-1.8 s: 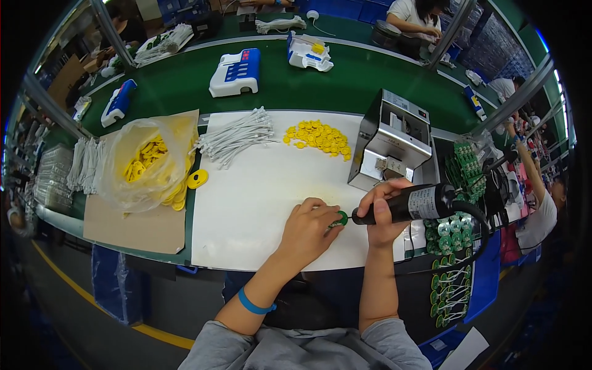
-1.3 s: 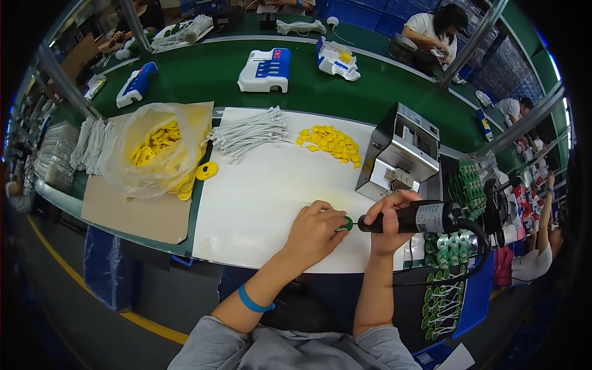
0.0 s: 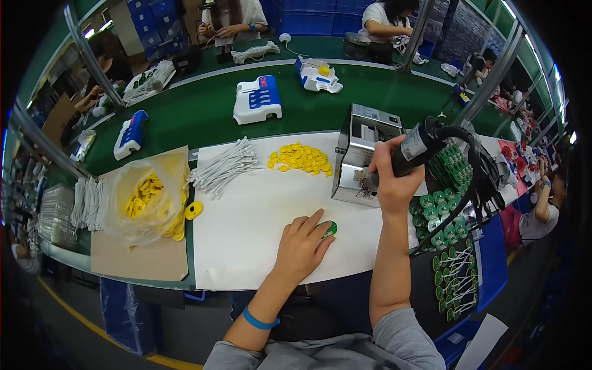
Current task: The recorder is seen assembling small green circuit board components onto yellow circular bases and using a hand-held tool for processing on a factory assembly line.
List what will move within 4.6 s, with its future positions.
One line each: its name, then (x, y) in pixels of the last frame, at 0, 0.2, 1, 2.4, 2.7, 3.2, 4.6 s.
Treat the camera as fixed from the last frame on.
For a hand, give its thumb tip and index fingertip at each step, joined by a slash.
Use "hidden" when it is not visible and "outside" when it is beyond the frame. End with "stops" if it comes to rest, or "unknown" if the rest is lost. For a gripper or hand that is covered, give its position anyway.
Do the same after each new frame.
black electric screwdriver: (407, 154) (407, 149) (368, 204) (378, 215) (376, 216) (370, 215) (397, 165)
green circuit board on yellow base: (328, 229) (327, 228) (308, 228) (300, 229) (299, 229) (289, 232) (236, 280)
left hand: (330, 239)/(328, 224) (330, 237)/(326, 213) (316, 237)/(306, 207) (306, 238)/(296, 207) (305, 238)/(295, 206) (294, 240)/(285, 209) (241, 290)/(242, 274)
right hand: (376, 146)/(389, 143) (378, 145)/(390, 133) (316, 203)/(337, 171) (311, 212)/(336, 184) (307, 212)/(332, 184) (285, 219)/(301, 199) (192, 233)/(194, 224)

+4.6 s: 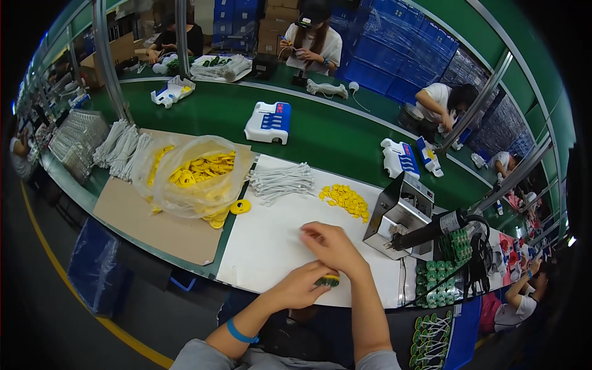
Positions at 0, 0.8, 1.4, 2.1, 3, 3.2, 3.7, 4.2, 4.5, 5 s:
green circuit board on yellow base: (327, 280) (322, 291) (325, 260) (329, 268) (337, 277) (340, 277) (336, 287) (335, 282) (324, 275) (333, 287)
short white cable: hidden (304, 192) (341, 265) (364, 271) (370, 276) (374, 278) (352, 293) (356, 290) (347, 292) (365, 303)
left hand: (329, 289)/(336, 276) (320, 300)/(329, 288) (353, 270)/(351, 249) (367, 269)/(370, 250) (394, 285)/(400, 267) (401, 287)/(404, 271) (407, 298)/(406, 281) (409, 305)/(405, 291) (397, 295)/(386, 275) (404, 310)/(400, 297)
right hand: (306, 234)/(305, 227) (300, 200)/(302, 194) (369, 266)/(371, 261) (372, 268)/(373, 265) (399, 284)/(398, 281) (404, 288)/(403, 285) (399, 302)/(403, 296) (405, 305)/(408, 299) (414, 314)/(413, 311) (432, 317)/(437, 307)

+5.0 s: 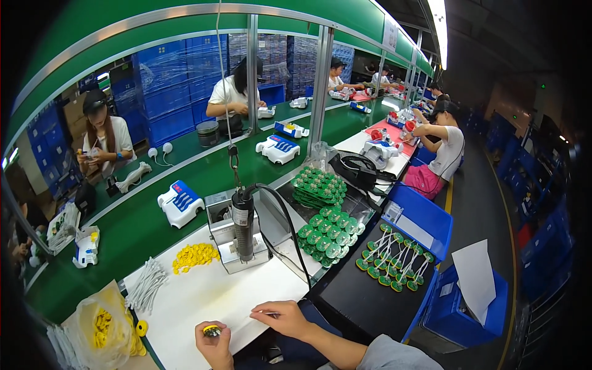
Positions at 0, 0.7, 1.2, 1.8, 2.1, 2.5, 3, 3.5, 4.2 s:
green circuit board on yellow base: (212, 330) (284, 317) (408, 281) (403, 289) (403, 289) (403, 289) hidden hidden hidden
short white cable: (244, 321) (295, 308) (416, 266) (412, 271) (412, 271) (412, 271) hidden hidden hidden
left hand: (225, 328)/(210, 322) (285, 316)/(284, 285) (292, 290)/(273, 275) (275, 296)/(262, 278) (257, 309)/(255, 305) (242, 338)/(235, 343) (181, 352)/(182, 350) (131, 337)/(117, 331) (122, 336)/(114, 320)
right hand: (255, 315)/(253, 304) (308, 306)/(306, 296) (407, 273)/(409, 270) (398, 282)/(402, 282) (305, 315)/(307, 315) (171, 299)/(168, 291) (153, 311)/(151, 301) (173, 328)/(169, 319) (182, 322)/(178, 314)

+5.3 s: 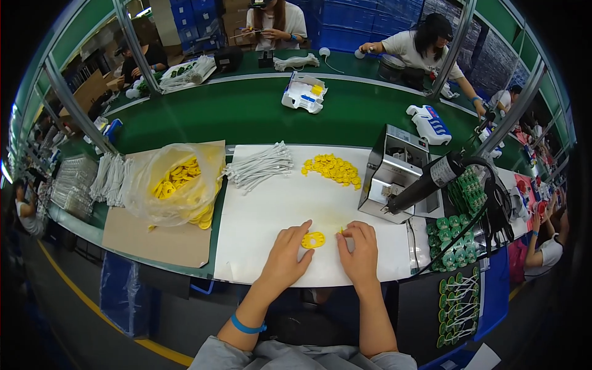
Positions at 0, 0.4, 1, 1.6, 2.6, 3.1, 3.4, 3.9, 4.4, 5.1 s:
yellow oval plastic base: (313, 240) (324, 240) (326, 244) (329, 246) (328, 250) (305, 231) stops
small yellow plastic button: (341, 230) (351, 231) (321, 238) (328, 242) hidden hidden hidden hidden hidden hidden
panel of green circuit boards: (452, 240) (452, 240) (452, 240) (452, 240) (452, 240) (453, 242) (453, 242) (493, 232) (410, 294) (354, 262)
left hand: (310, 253)/(310, 223) (317, 248)/(315, 218) (316, 251)/(315, 220) (322, 252)/(322, 222) (363, 260)/(365, 238) (348, 251)/(345, 227) (362, 260)/(358, 234) (369, 268)/(371, 251) (370, 332)/(390, 277) (365, 273)/(365, 264)
right hand: (341, 237)/(346, 232) (344, 231)/(347, 225) (325, 242)/(329, 238) (325, 244)/(328, 238) (466, 255)/(478, 252) (466, 252)/(479, 241) (468, 253)/(479, 243) (525, 254)/(525, 250) (487, 301)/(478, 301) (404, 245)/(391, 257)

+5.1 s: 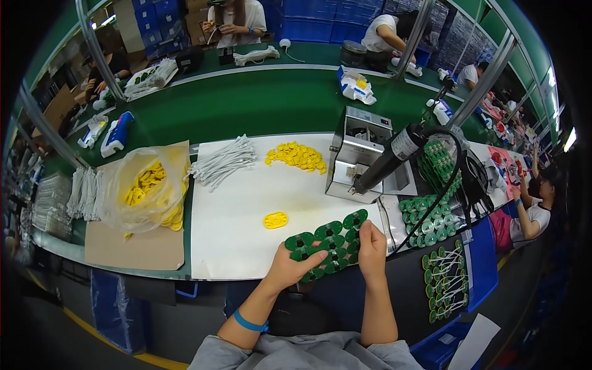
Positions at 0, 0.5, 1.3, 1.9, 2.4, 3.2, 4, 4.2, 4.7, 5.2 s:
panel of green circuit boards: (327, 245) (325, 246) (318, 248) (329, 256) (353, 239) (334, 236) (331, 240) (338, 251) (336, 250) (330, 247)
left hand: (323, 253)/(322, 245) (318, 251)/(315, 246) (278, 251)/(296, 248) (308, 240)/(320, 257) (302, 235)/(283, 190) (293, 264)/(298, 252) (315, 241)/(312, 226) (323, 250)/(323, 234) (316, 250)/(324, 228) (318, 248)/(315, 237)
right hand: (363, 221)/(351, 235) (360, 218)/(344, 224) (327, 231)/(320, 247) (354, 236)/(339, 247) (360, 235)/(348, 242) (314, 247)/(317, 243) (331, 239)/(333, 233) (350, 228)/(351, 221) (356, 217)/(351, 234) (351, 224)/(338, 234)

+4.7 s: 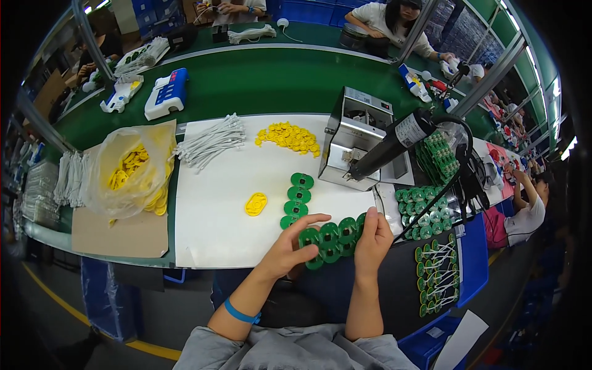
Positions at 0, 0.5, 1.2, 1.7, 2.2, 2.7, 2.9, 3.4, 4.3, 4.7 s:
panel of green circuit boards: (333, 240) (319, 237) (316, 237) (304, 237) (296, 237) (320, 238) (323, 237) (320, 233) (338, 243) (344, 245)
oval green circuit board: hidden hidden hidden hidden (349, 210) (362, 212) stops
left hand: (322, 247)/(330, 220) (321, 243)/(318, 230) (319, 244)/(315, 236) (309, 245)/(306, 231) (307, 243)/(304, 229) (323, 245)/(318, 229) (325, 241)/(319, 230) (325, 238)/(320, 226) (340, 247)/(334, 229) (346, 253)/(343, 233)
right hand: (366, 210)/(359, 228) (360, 217)/(343, 227) (359, 209)/(339, 228) (350, 200)/(334, 225) (347, 214)/(344, 211) (355, 217)/(350, 237) (354, 216)/(346, 230) (356, 207)/(341, 231) (370, 215)/(376, 211) (366, 234)/(362, 237)

